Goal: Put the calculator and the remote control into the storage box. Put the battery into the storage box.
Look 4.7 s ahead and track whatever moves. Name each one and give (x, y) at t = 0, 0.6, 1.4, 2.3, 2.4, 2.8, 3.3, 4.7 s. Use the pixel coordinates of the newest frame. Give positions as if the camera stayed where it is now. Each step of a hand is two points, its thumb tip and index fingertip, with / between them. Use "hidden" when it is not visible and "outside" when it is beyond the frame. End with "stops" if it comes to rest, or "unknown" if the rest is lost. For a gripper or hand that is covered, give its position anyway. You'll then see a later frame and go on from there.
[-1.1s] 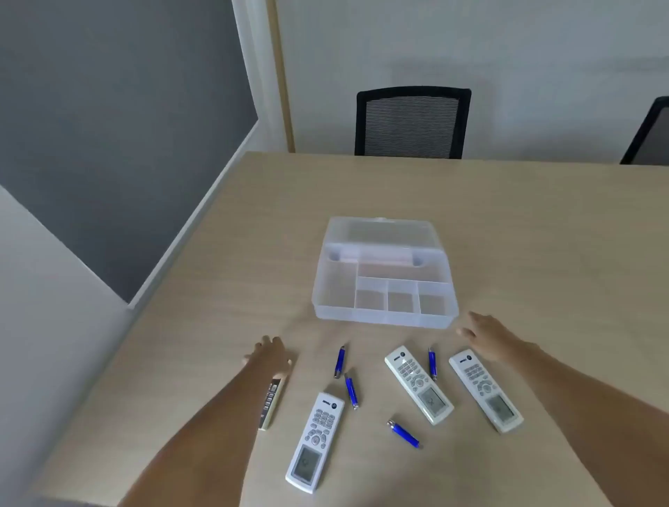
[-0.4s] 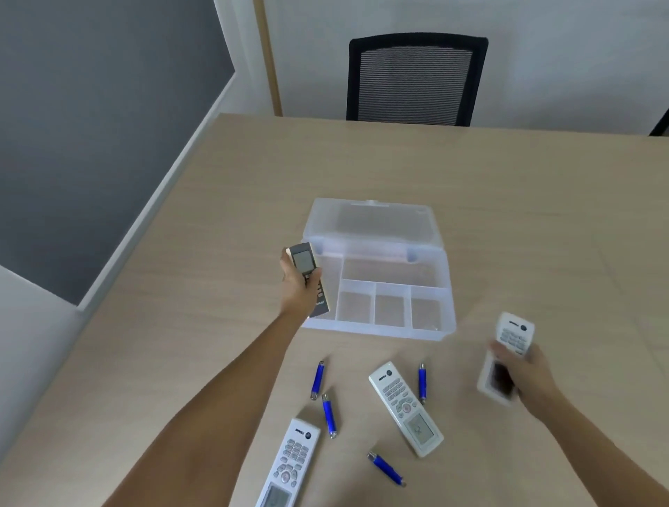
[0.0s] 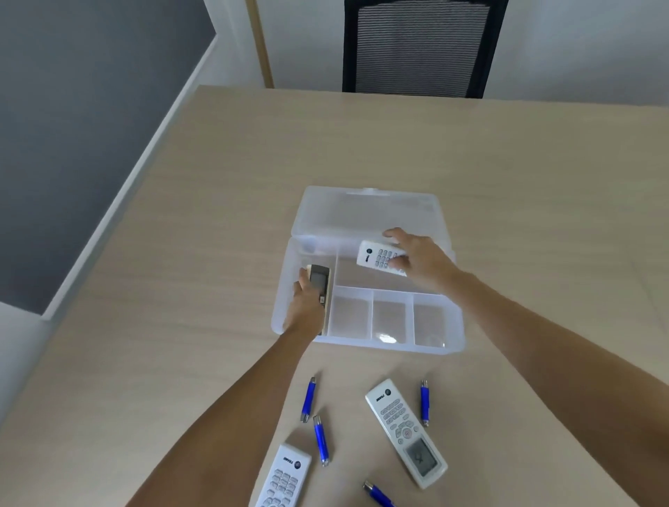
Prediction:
dark calculator with cream edges: (317, 290) (318, 285) (314, 303) stops
white remote control: (393, 260) (356, 267) (362, 309) hidden hidden hidden hidden hidden
white remote control: (406, 433) (406, 433) (378, 433) (364, 269) (365, 267) (371, 280) hidden hidden
white remote control: (277, 495) (277, 495) (268, 467) (313, 276) (321, 267) (377, 265) (369, 263) (363, 280)
blue battery: (308, 399) (308, 399) (308, 399) (308, 399) (308, 399) (308, 399) (308, 399) (309, 379)
blue battery: (321, 440) (321, 440) (321, 440) (321, 440) (321, 440) (321, 440) (321, 440) (302, 381)
blue battery: (424, 404) (424, 404) (424, 404) (424, 404) (424, 404) (424, 404) (424, 404) (443, 400)
blue battery: (382, 499) (382, 499) (382, 499) (382, 499) (382, 499) (382, 499) (382, 499) (427, 372)
left hand: (312, 303)/(296, 286) (313, 278)/(312, 267) (297, 445)/(270, 425) (297, 257)/(286, 255) (306, 253)/(293, 250) (337, 290)/(289, 264) (344, 317)/(288, 269) (309, 378)/(317, 372)
right hand: (394, 259)/(387, 237) (357, 275)/(352, 272) (370, 440)/(386, 416) (366, 268)/(358, 263) (355, 247)/(356, 259) (388, 259)/(375, 254) (376, 262)/(369, 257) (427, 367)/(430, 379)

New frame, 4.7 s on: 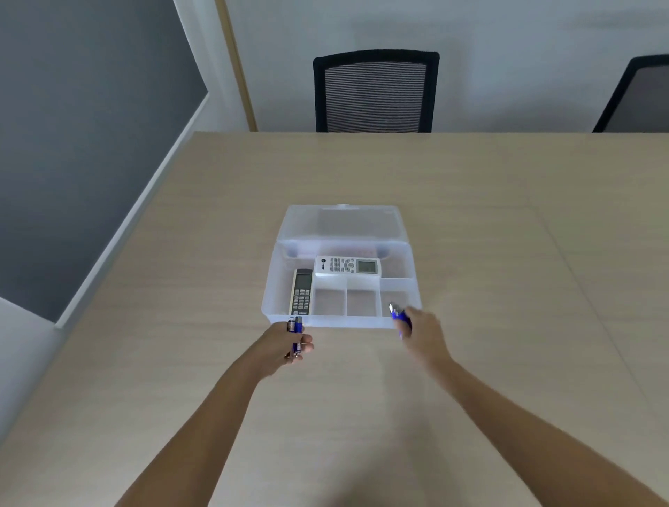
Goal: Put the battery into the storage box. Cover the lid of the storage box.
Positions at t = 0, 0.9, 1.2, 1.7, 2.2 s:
blue battery: (298, 335) hidden hidden (400, 274) (400, 274)
blue battery: (292, 335) hidden hidden (406, 278) (406, 278)
blue battery: (405, 319) (436, 247) (450, 215) stops
blue battery: (398, 318) hidden hidden (414, 275) (414, 275)
translucent storage box lid: (343, 223) (343, 223) (343, 223) (370, 219) (356, 207)
left hand: (298, 338)/(305, 332) (386, 271)/(376, 272) (396, 276)/(394, 267) (355, 297)/(299, 276) (342, 290)/(282, 268)
right hand: (400, 321)/(403, 331) (392, 254)/(397, 260) (407, 254)/(412, 254) (418, 247)/(424, 243) (431, 183)/(407, 202)

